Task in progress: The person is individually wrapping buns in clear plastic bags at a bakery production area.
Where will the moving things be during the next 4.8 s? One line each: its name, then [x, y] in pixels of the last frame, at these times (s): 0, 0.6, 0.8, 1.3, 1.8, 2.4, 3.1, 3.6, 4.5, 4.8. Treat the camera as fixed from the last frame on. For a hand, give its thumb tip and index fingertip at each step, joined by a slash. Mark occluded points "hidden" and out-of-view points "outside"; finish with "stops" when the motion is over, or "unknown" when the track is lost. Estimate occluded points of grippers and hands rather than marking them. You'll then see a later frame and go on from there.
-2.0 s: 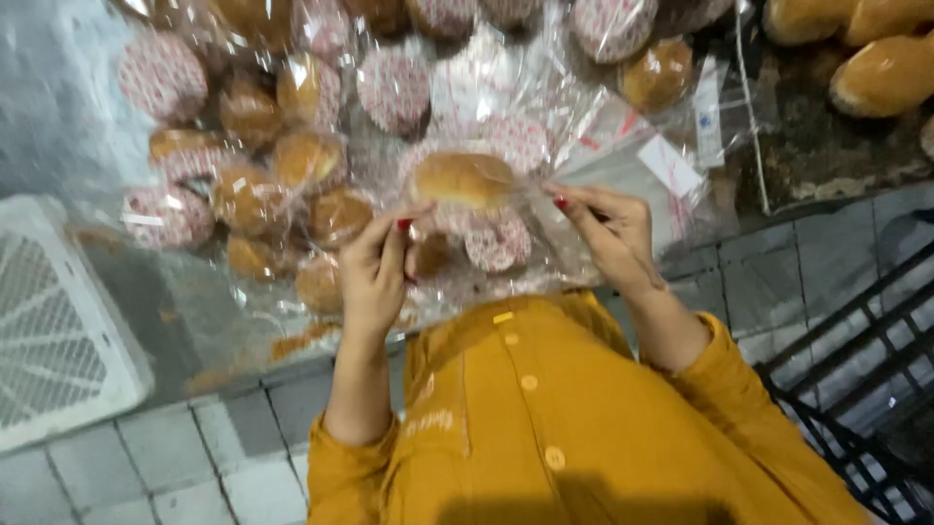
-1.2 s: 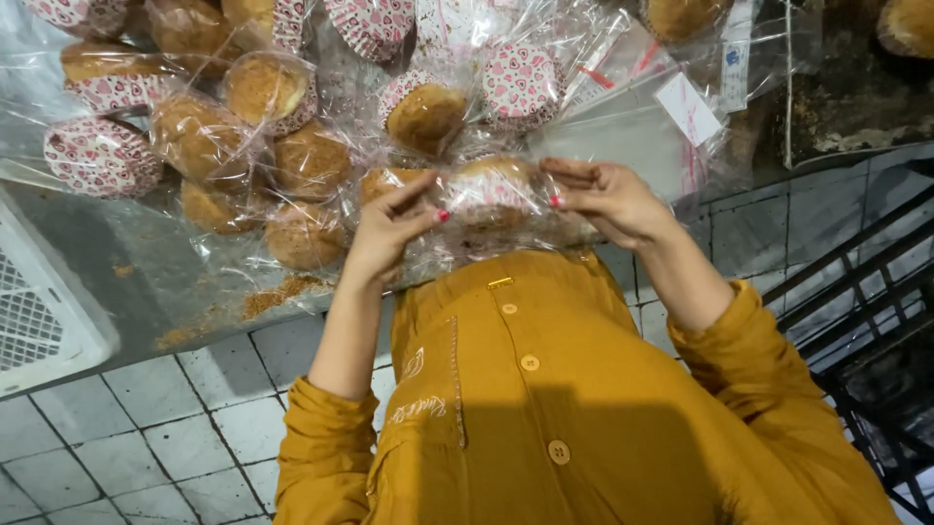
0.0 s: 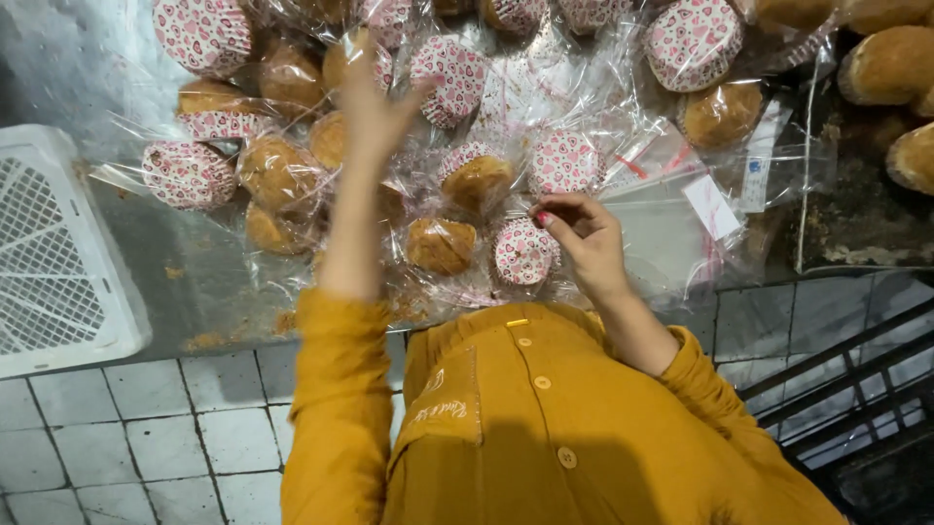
bagged bun in patterned paper cup: [448, 80] [464, 68] [546, 157] [559, 319] [551, 340] [556, 233] [533, 250] [534, 253] [456, 242] hidden
left hand: [417, 88]/[363, 36] [463, 80]/[391, 75] [527, 198]/[513, 183] [583, 284]/[592, 270] [456, 188]/[449, 179] [486, 219]/[514, 204] [485, 265]/[477, 225] [486, 222]/[491, 240] [477, 277]/[478, 214] [373, 136]/[261, 86]
right hand: [543, 220]/[545, 201] [527, 231]/[537, 190] [505, 207]/[520, 230] [549, 333]/[601, 215] [545, 370]/[610, 230] [651, 230]/[635, 218] [594, 269]/[588, 229] [586, 283]/[586, 231] [544, 278]/[541, 262] [578, 225]/[588, 201]

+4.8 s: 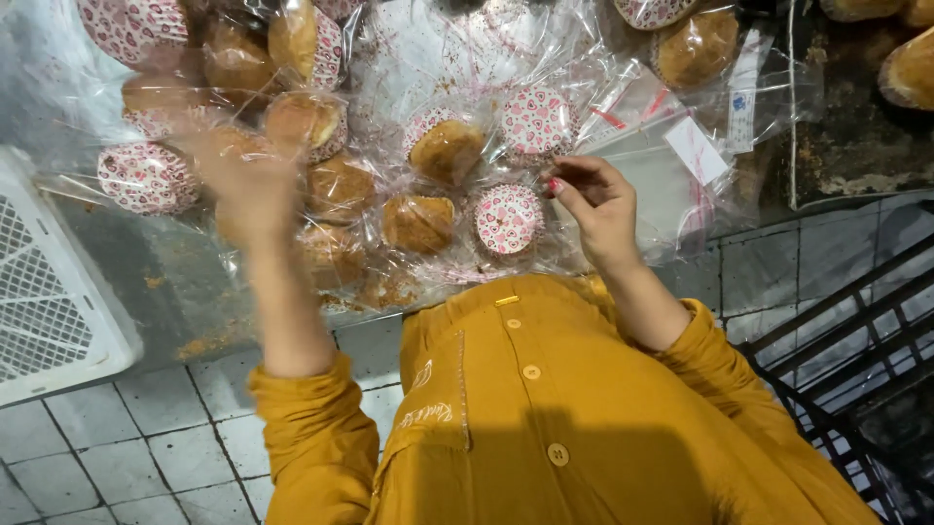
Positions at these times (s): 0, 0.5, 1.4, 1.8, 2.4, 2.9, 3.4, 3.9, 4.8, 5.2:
bagged bun in patterned paper cup: [444, 147] [489, 163] [552, 322] [530, 331] [537, 262] [512, 138] [516, 201] [518, 240] [494, 239] [465, 220]
left hand: [323, 114]/[191, 70] [488, 192]/[468, 143] [568, 237]/[568, 223] [550, 235]/[551, 218] [509, 228]/[468, 172] [426, 198]/[456, 192] [484, 294]/[477, 256] [469, 248]/[463, 207] [506, 270]/[499, 207] [468, 194]/[465, 203]
right hand: [551, 184]/[559, 158] [522, 192]/[531, 166] [542, 359]/[579, 210] [526, 368]/[545, 229] [532, 301]/[613, 159] [627, 186]/[615, 176] [598, 259]/[595, 234] [575, 238]/[564, 198] [524, 260]/[522, 249] [498, 241]/[511, 169]

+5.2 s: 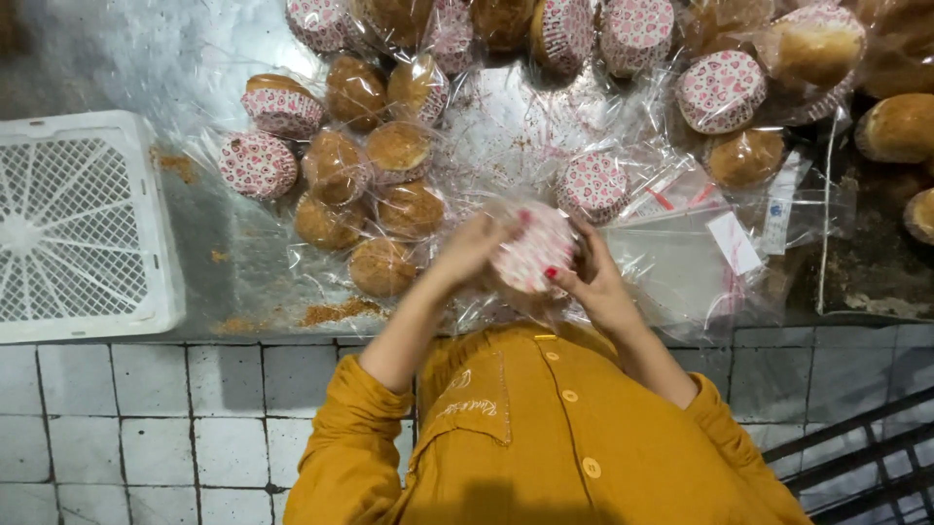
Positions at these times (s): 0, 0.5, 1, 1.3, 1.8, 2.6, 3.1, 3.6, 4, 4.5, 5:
bagged bun in patterned paper cup: [744, 156] [744, 156] [744, 156] [744, 156] [744, 156] [744, 156] [740, 145] [687, 135] [709, 169] [646, 291] [593, 289]
bagged bun in patterned paper cup: [810, 47] [810, 47] [810, 47] [810, 47] [810, 47] [678, 93] [510, 177] [513, 183] [505, 199] stops
bagged bun in patterned paper cup: [636, 32] [636, 32] [636, 32] [636, 32] [650, 30] [552, 59] [444, 116] [443, 126] stops
bagged bun in patterned paper cup: [258, 165] [258, 165] [258, 165] [240, 183] [252, 166] stops
bagged bun in patterned paper cup: [282, 106] [282, 106] [242, 87] [200, 106] stops
bagged bun in patterned paper cup: [417, 90] [417, 90] [344, 32] outside [300, 43] stops
bagged bun in patterned paper cup: [355, 90] [355, 90] [292, 53] [222, 56] [227, 47] stops
bagged bun in patterned paper cup: [398, 149] [398, 149] [332, 113] [336, 112] [347, 112] stops
bagged bun in patterned paper cup: [721, 92] [721, 92] [721, 92] [721, 92] [721, 92] outside outside outside outside hidden hidden
left hand: [546, 225]/[531, 237] [520, 145]/[515, 136] [406, 29]/[433, 12] outside [686, 22]/outside [543, 64]/[537, 34] [451, 125]/[453, 92] [537, 211]/[545, 179] [654, 202]/[667, 165] [682, 281]/[706, 250] [604, 320]/[622, 258]
right hand: [552, 277]/[573, 218] [569, 256]/[566, 229] [564, 239]/[557, 222] [562, 244]/[557, 227] [898, 13]/outside [695, 1]/[681, 10] [785, 83]/[812, 79] [685, 137]/[725, 112] [699, 189]/[756, 139] [640, 307]/[684, 266] [593, 316]/[625, 273]

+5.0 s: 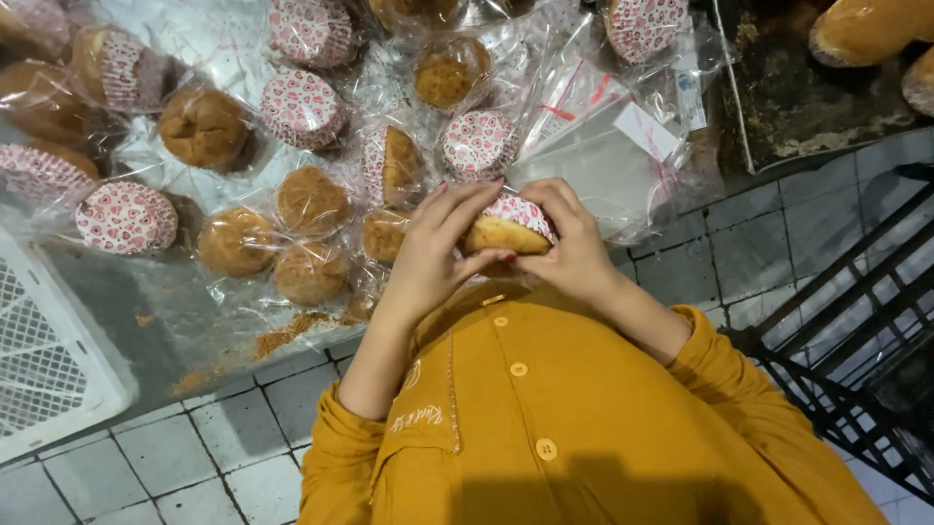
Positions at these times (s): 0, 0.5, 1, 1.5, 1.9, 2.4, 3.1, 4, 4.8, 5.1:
bagged bun in patterned paper cup: [506, 226] [487, 189] [494, 230] [503, 274] [501, 233] [482, 200] [468, 147] [472, 253] hidden hidden
bagged bun in patterned paper cup: [391, 165] [391, 165] [391, 165] [391, 165] [391, 165] [391, 165] [391, 165] [391, 165] [425, 163] [475, 211]
left hand: [510, 255]/[501, 185] [522, 270]/[453, 180] [483, 274]/[420, 176] [490, 202]/[492, 185] [113, 227]/[139, 225] [443, 226]/[455, 202] [438, 245]/[438, 222] [470, 286]/[473, 209] [442, 201]/[420, 161] [484, 296]/[475, 250]
right hand: [503, 254]/[518, 200] [509, 224]/[521, 181] [508, 278]/[500, 155] [505, 318]/[503, 195] [499, 257]/[538, 144] [564, 181]/[548, 171] [559, 213]/[543, 185] [503, 246]/[497, 233] [501, 155]/[472, 171] [490, 237]/[472, 156]

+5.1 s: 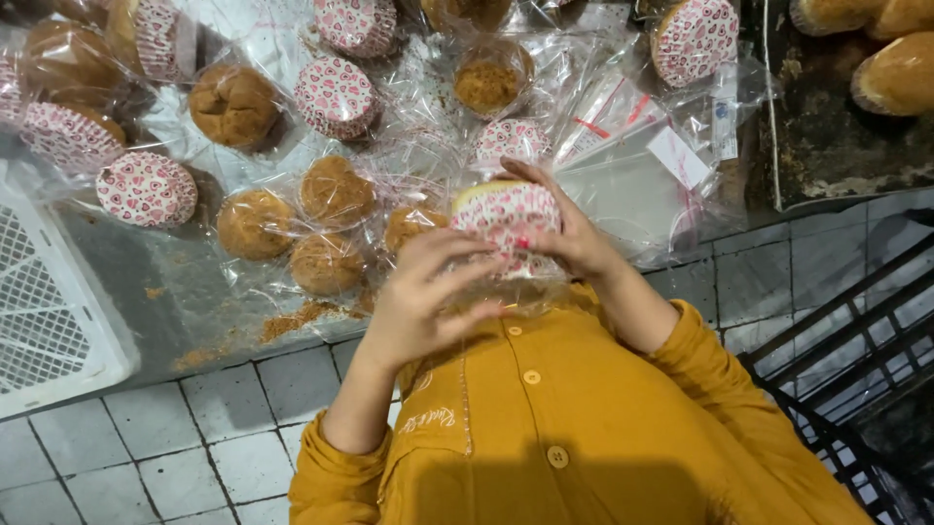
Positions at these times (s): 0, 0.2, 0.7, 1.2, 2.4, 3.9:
bagged bun in patterned paper cup: [505, 222] [510, 255] [516, 292] [528, 241] [513, 231] hidden
bagged bun in patterned paper cup: [492, 79] [492, 79] [492, 79] [492, 79] [492, 79] [496, 207]
left hand: [508, 310]/[506, 264] [504, 235]/[507, 224] [511, 199]/[503, 184] [465, 222]/[484, 206] [478, 250]/[467, 210] [495, 247]/[462, 128]
right hand: [519, 251]/[507, 165] [521, 270]/[528, 178] [534, 312]/[540, 194] [582, 238]/[585, 189] [567, 237]/[565, 198] [566, 177]/[553, 124]

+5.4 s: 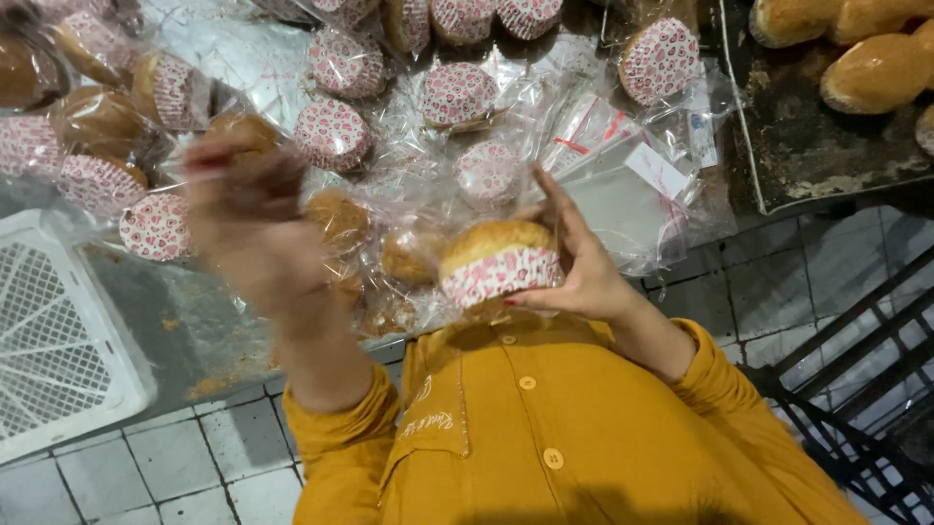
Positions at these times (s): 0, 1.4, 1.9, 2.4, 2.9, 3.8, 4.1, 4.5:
bagged bun in patterned paper cup: [501, 265] [487, 218] [484, 244] [483, 245] [115, 98] hidden hidden hidden
bagged bun in patterned paper cup: [333, 134] [333, 134] [333, 134] [333, 134] [333, 134] [452, 213] [485, 239] [511, 273]
left hand: [218, 205]/[220, 176] [456, 289]/[445, 255] [449, 264]/[438, 223] [462, 267]/[454, 202] [183, 159]/[153, 152] [447, 251]/[411, 189] [304, 224]/[299, 210] [504, 226]/[509, 210]
right hand: [511, 309]/[546, 166] [571, 264]/[561, 235] [540, 242]/[531, 207] [518, 236]/[516, 238] [548, 219]/[555, 209] [462, 258]/[479, 148] [511, 263]/[515, 174] [526, 296]/[527, 202]

